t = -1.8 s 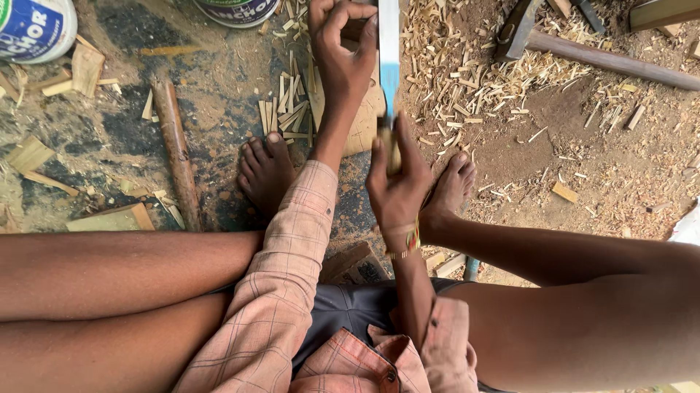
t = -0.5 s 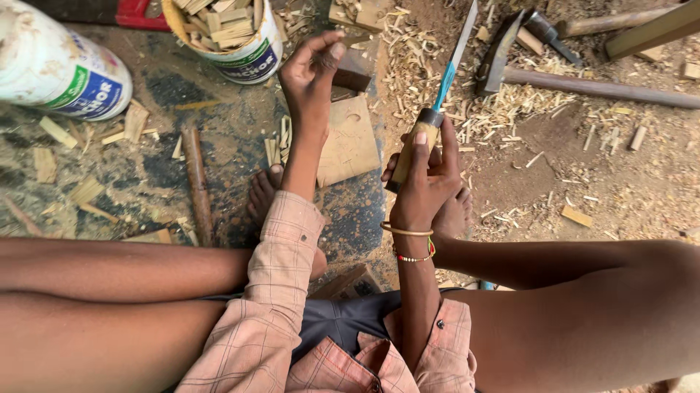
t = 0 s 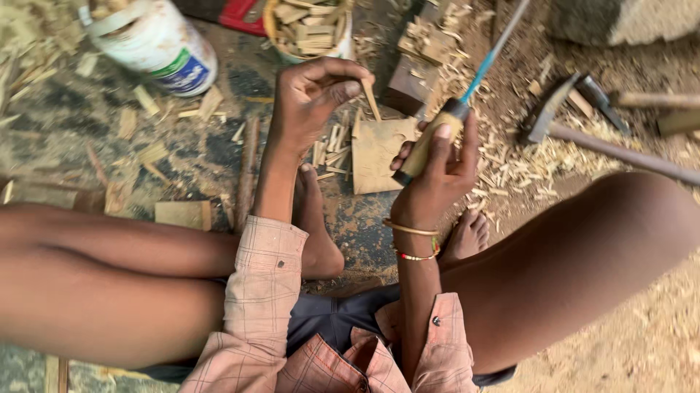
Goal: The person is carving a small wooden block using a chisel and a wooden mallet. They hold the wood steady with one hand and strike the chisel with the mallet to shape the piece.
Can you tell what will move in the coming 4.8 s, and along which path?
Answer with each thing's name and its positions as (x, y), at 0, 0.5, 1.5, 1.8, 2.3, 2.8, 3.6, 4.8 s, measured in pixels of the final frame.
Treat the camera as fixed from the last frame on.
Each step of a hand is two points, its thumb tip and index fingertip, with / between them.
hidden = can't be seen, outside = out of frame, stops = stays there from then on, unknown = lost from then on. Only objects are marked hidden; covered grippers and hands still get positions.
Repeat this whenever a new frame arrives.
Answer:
chisel with blue blade and wooden handle: (470, 92) (468, 109) (516, 139) (525, 135) (464, 106) (494, 15) (604, 45) outside
thin wooden peg: (371, 99) (324, 135) hidden hidden hidden hidden hidden hidden
small wooden strip: hidden hidden hidden hidden hidden hidden (378, 49) (406, 64)
left hand: (360, 87)/(361, 74) (308, 129)/(313, 118) (290, 53)/(291, 45) (309, 3)/outside (368, 49)/(370, 42) (351, 89)/(355, 81) (378, 60)/(380, 44) (404, 61)/(407, 51)
right hand: (443, 130)/(469, 105) (440, 158)/(480, 113) (487, 197)/(514, 149) (497, 199)/(531, 144) (522, 146)/(504, 94) (469, 28)/outside (615, 20)/(627, 13) outside

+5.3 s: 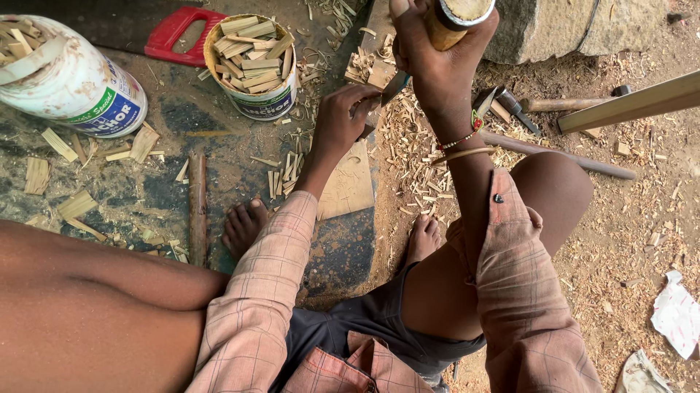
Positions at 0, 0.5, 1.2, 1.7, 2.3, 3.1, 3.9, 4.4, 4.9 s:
chisel with blue blade and wooden handle: (421, 57) (445, 41) (420, 36) (429, 53) (414, 83) (428, 59) (432, 54) (395, 81) (454, 53)
small wooden strip: (373, 110) (372, 103) (371, 94) (371, 109) (369, 113) (368, 97) (344, 156) (345, 159) (360, 94)
left hand: (372, 101)/(378, 92) (382, 75)/(384, 68) (367, 80)/(374, 69) (368, 93)/(374, 85) (367, 100)/(374, 93) (364, 88)/(370, 76) (368, 96)/(365, 94) (354, 142)/(346, 131) (378, 108)/(364, 101)
right hand: (401, 5)/(414, 18) outside outside (431, 5)/(445, 6) (422, 38)/(428, 36) (414, 17)/(430, 14) (451, 8)/(463, 26) (403, 13)/(421, 21) (496, 0)/(519, 2)

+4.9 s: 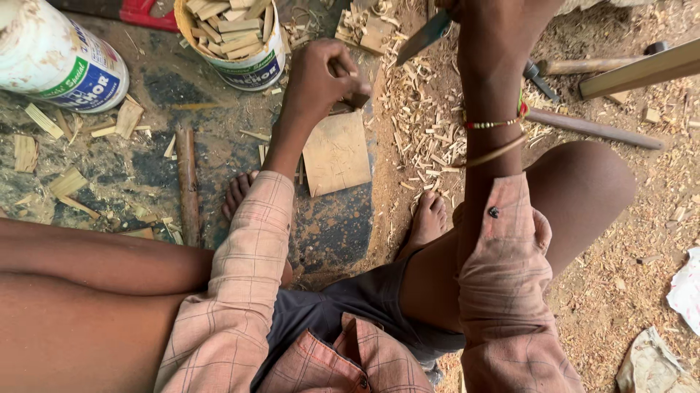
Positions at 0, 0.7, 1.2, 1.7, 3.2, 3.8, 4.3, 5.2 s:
chisel with blue blade and wooden handle: (443, 20) (453, 36) (425, 28) (412, 29) (389, 40) (397, 3) (372, 15) (419, 100)
small wooden strip: (341, 70) (361, 72) (361, 66) (369, 78) hidden hidden hidden (360, 63)
left hand: (365, 84)/(348, 77) (362, 69)/(357, 63) (357, 65)/(362, 53) (369, 68)/(373, 61) (355, 76)/(362, 61) (350, 47)/(357, 30) (342, 40)/(345, 27) (352, 70)/(345, 69)
right hand: outside outside outside outside outside outside outside (422, 142)/(424, 144)

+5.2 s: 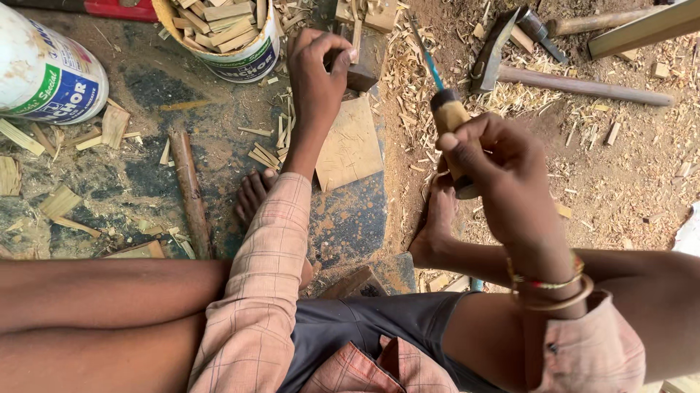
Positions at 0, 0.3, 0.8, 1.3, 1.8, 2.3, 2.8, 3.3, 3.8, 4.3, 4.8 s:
chisel with blue blade and wooden handle: (443, 94) (441, 102) (382, 134) (352, 137) (356, 133) (351, 100) (365, 121) (359, 103) (369, 129) (367, 124) (350, 97)
left hand: (353, 51)/(344, 51) (348, 54)/(337, 59) (347, 64)/(342, 61) (336, 61)/(331, 61) (333, 56)/(316, 54) (336, 62)/(314, 52) (336, 50)/(312, 39) (339, 59)/(317, 47) stops
right hand: (448, 143)/(449, 143) (440, 170)/(458, 119) (378, 202)/(401, 151) (349, 194)/(367, 144) (354, 183)/(370, 143) (347, 151)/(363, 112) (365, 170)/(379, 129) (353, 152)/(369, 115) (366, 174)/(386, 129) (370, 168)/(388, 124) (345, 140)/(361, 102)

